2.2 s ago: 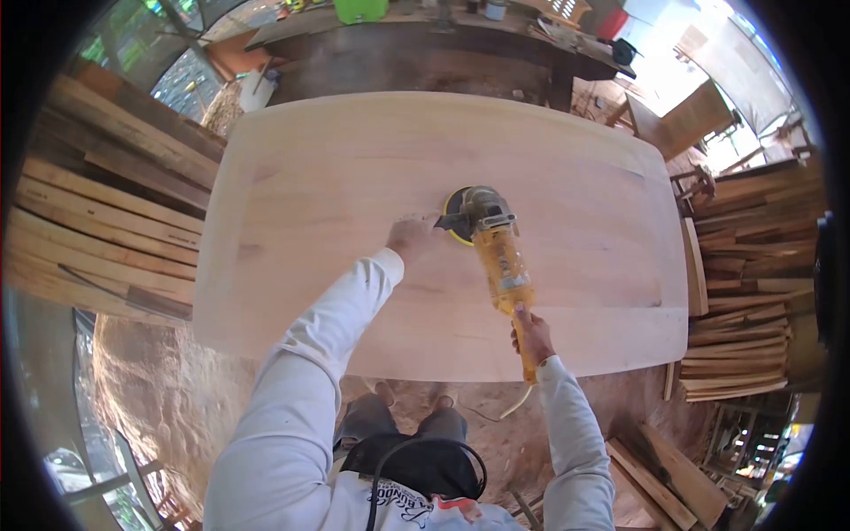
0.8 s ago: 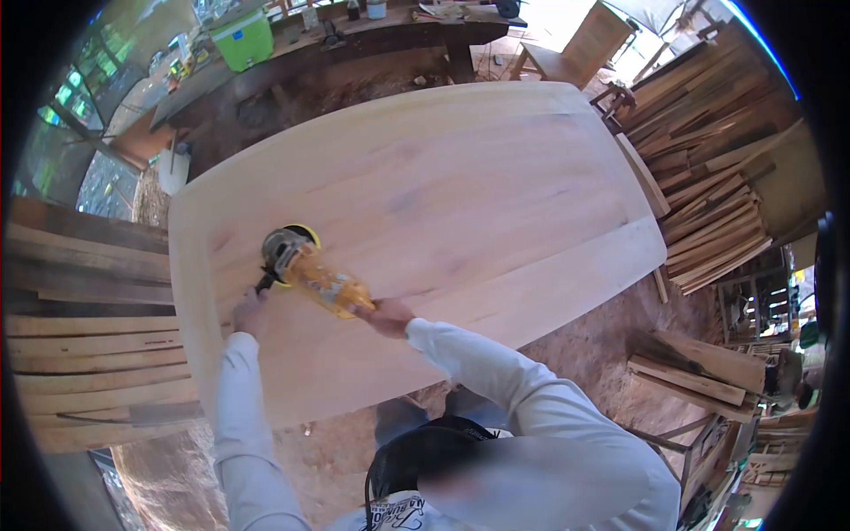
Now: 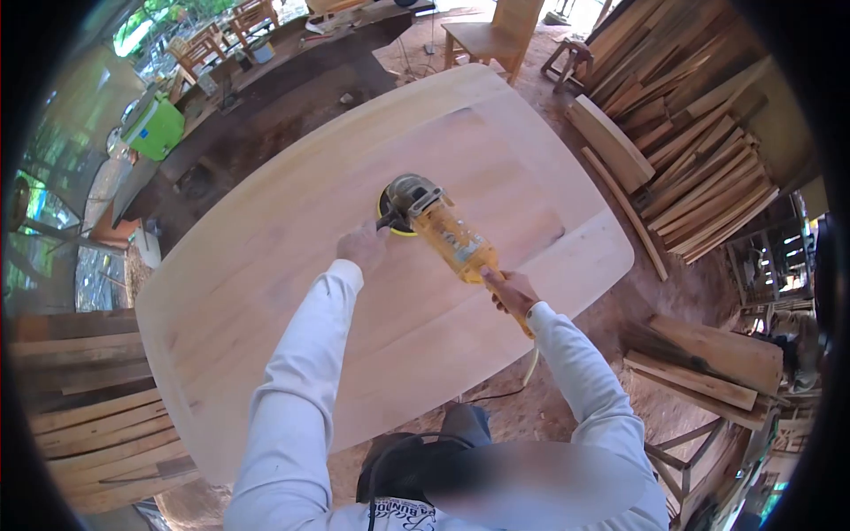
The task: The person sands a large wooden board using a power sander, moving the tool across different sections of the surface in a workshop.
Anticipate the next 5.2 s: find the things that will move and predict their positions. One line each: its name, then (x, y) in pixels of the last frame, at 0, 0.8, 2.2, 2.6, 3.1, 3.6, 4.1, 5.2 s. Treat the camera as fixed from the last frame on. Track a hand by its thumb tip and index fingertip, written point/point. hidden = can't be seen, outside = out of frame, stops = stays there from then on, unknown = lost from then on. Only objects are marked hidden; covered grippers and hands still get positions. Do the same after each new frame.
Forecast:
yellow power sander: (448, 236) (558, 187) (237, 337) (192, 403) (217, 382) (244, 339) (238, 322) (268, 349)
left hand: (386, 229)/(371, 230) (510, 166)/(493, 165) (213, 360)/(211, 365) (182, 426)/(183, 431) (201, 402)/(201, 408) (217, 360)/(215, 368) (215, 346)/(213, 355) (236, 365)/(234, 372)
right hand: (483, 270)/(489, 287) (589, 214)/(588, 241) (282, 357)/(293, 341) (217, 416)/(224, 403) (249, 401)/(259, 384) (296, 366)/(298, 345) (295, 342)/(298, 335) (319, 378)/(339, 366)

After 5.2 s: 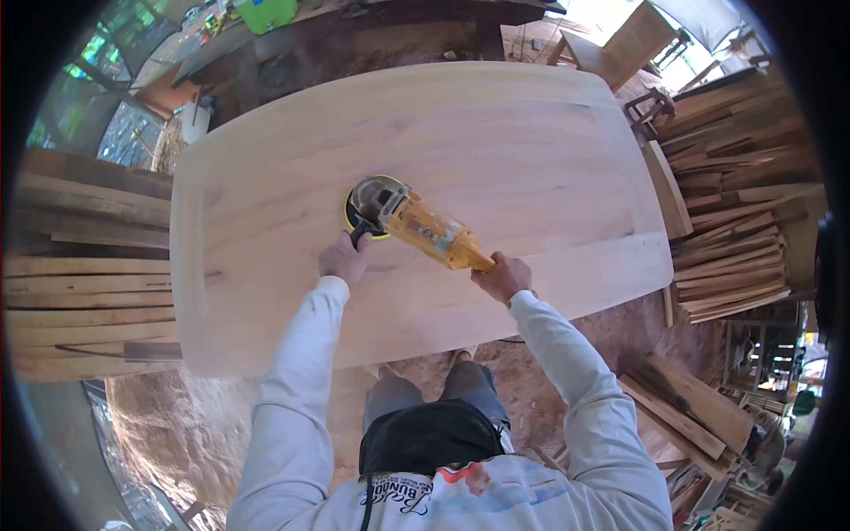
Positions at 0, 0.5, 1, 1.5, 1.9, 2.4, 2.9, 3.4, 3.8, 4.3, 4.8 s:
yellow power sander: (422, 228) (519, 226) (604, 224) (653, 216) (666, 227) (621, 237) (510, 204) (370, 206) (267, 219) (220, 241) (260, 230)
left hand: (367, 235)/(348, 244) (470, 213)/(444, 215) (573, 200)/(550, 193) (638, 183)/(620, 174) (651, 193)/(637, 183) (603, 204)/(584, 195) (466, 182)/(442, 180) (314, 196)/(298, 199) (228, 222)/(218, 226) (186, 255)/(180, 263) (221, 237)/(212, 244)
right hand: (477, 271)/(493, 266) (553, 281)/(566, 275) (617, 286)/(620, 277) (653, 268)/(654, 269) (659, 277)/(659, 279) (616, 302)/(618, 300) (534, 278)/(535, 275) (422, 271)/(425, 263) (312, 270)/(325, 259) (260, 275)/(269, 264) (288, 261)/(314, 274)

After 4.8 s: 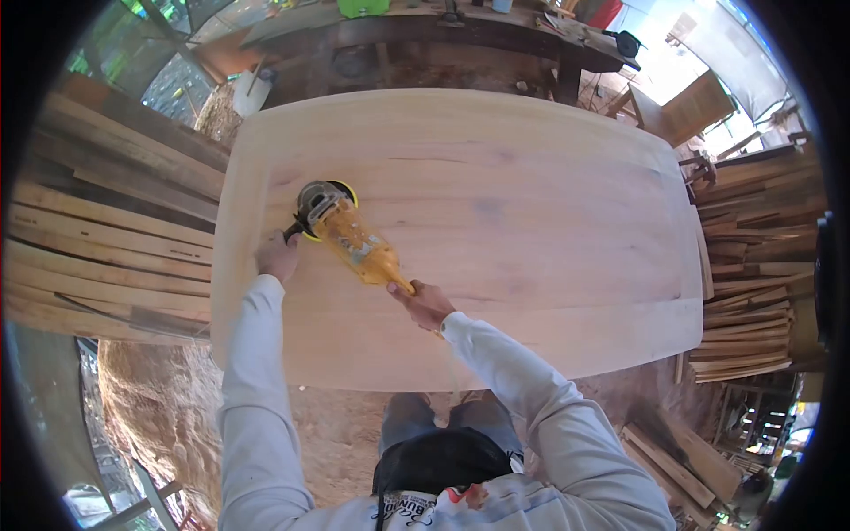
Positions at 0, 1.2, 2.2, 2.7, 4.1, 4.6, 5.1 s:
yellow power sander: (351, 240) (577, 248) (619, 251) (596, 245) (583, 244) (580, 253) (676, 268)
left hand: (296, 235)/(280, 240) (534, 219)/(522, 203) (468, 460)/(465, 466) (491, 471)/(490, 479) (526, 253)/(517, 224) (510, 260)/(502, 242) (645, 251)/(642, 235)
right hand: (391, 285)/(407, 300) (605, 304)/(595, 320) (631, 302)/(618, 316) (614, 298)/(601, 309) (622, 289)/(609, 299) (632, 296)/(618, 305) (694, 312)/(682, 321)

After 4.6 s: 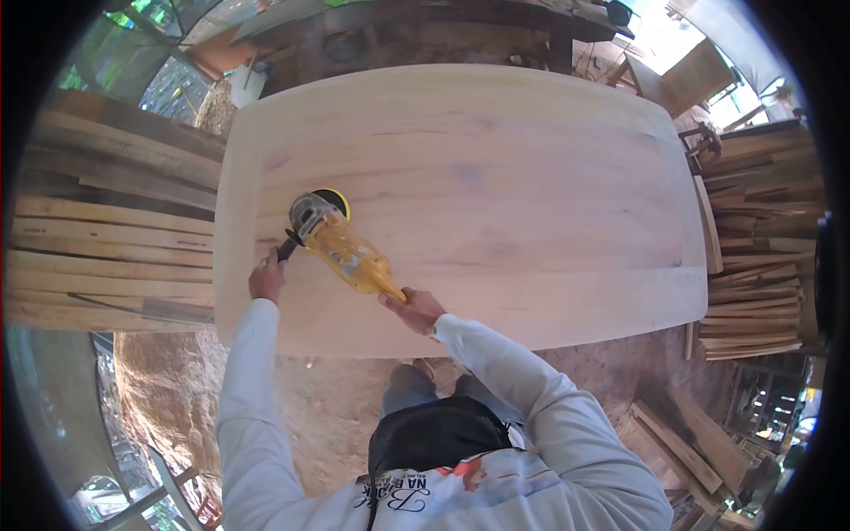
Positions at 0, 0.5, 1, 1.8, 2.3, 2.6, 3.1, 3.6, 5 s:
yellow power sander: (343, 250) (519, 254) (653, 261) (701, 272) (645, 269) (558, 262) (366, 272) (266, 285) (517, 333)
left hand: (283, 262)/(275, 248) (450, 236)/(444, 217) (616, 227)/(611, 214) (683, 231)/(679, 223) (615, 232)/(612, 219) (504, 231)/(498, 219) (306, 261)/(299, 247) (220, 286)/(214, 274) (446, 328)/(441, 311)
right hand: (381, 297)/(398, 305) (549, 319)/(544, 328) (662, 314)/(646, 322) (699, 313)/(685, 322) (640, 327)/(625, 336) (567, 331)/(555, 341) (397, 342)/(402, 352) (289, 338)/(312, 343) (551, 392)/(546, 390)

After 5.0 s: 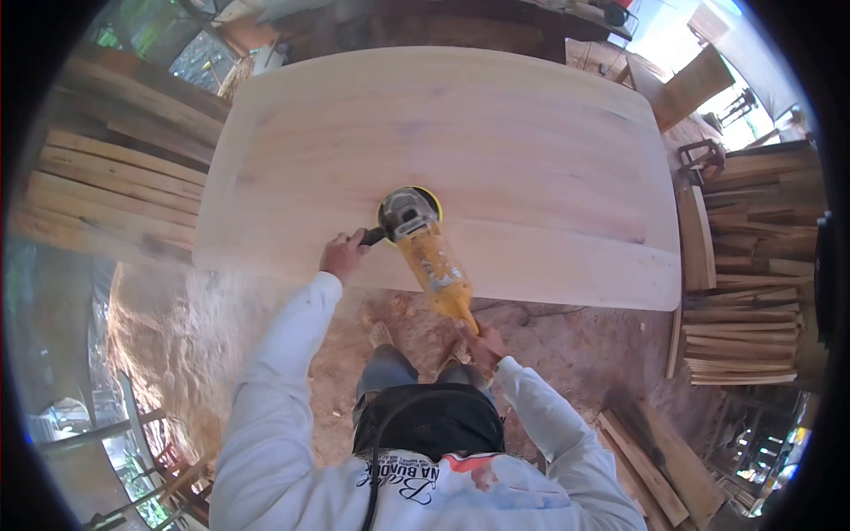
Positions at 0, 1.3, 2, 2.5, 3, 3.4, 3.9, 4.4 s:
yellow power sander: (430, 259) (664, 287) (499, 248) (316, 245) (249, 235) (236, 231) (329, 244) (468, 262)
left hand: (366, 247)/(364, 230) (643, 241)/(641, 230) (438, 219)/(435, 205) (267, 236)/(266, 223) (210, 240)/(210, 229) (205, 247)/(204, 236) (278, 243)/(275, 230) (398, 241)/(397, 223)
right hand: (458, 323)/(463, 329) (660, 337)/(643, 344) (517, 317)/(510, 327) (338, 305)/(349, 309) (264, 273)/(287, 273) (247, 262)/(272, 273) (353, 294)/(369, 302) (489, 327)/(488, 331)

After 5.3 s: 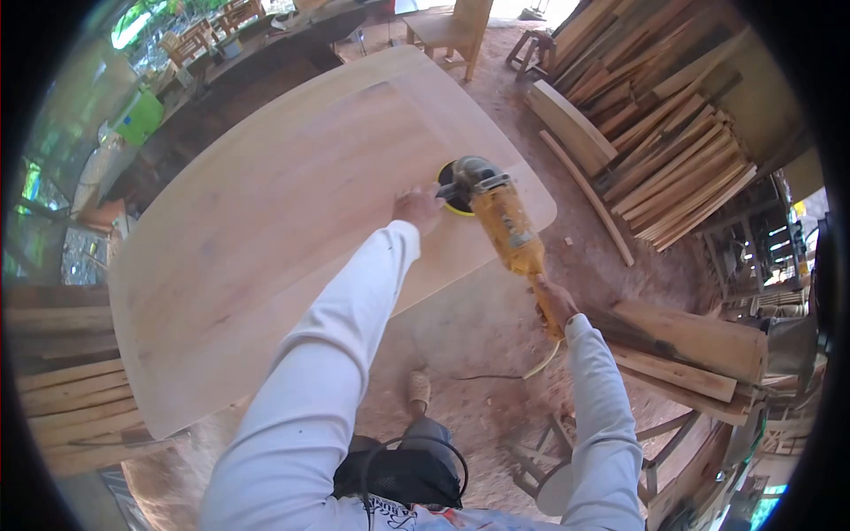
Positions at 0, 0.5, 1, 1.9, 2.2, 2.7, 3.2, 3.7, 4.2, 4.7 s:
yellow power sander: (503, 220) (516, 241) (358, 320) (160, 419) (153, 424) (175, 430) (257, 397) (402, 328) (532, 253) (534, 274)
left hand: (442, 200)/(435, 190) (457, 213)/(451, 203) (296, 315)/(290, 301) (148, 429)/(145, 422) (146, 442)/(144, 436) (166, 449)/(160, 441) (220, 411)/(212, 399) (330, 332)/(323, 316) (473, 231)/(464, 221) (474, 250)/(465, 235)
right hand: (540, 274)/(531, 295) (551, 300)/(539, 316) (410, 380)/(413, 386) (180, 446)/(196, 446) (163, 447)/(180, 440) (193, 454)/(215, 446) (300, 439)/(320, 429) (450, 382)/(455, 386) (568, 307)/(558, 323) (567, 334)/(555, 346)

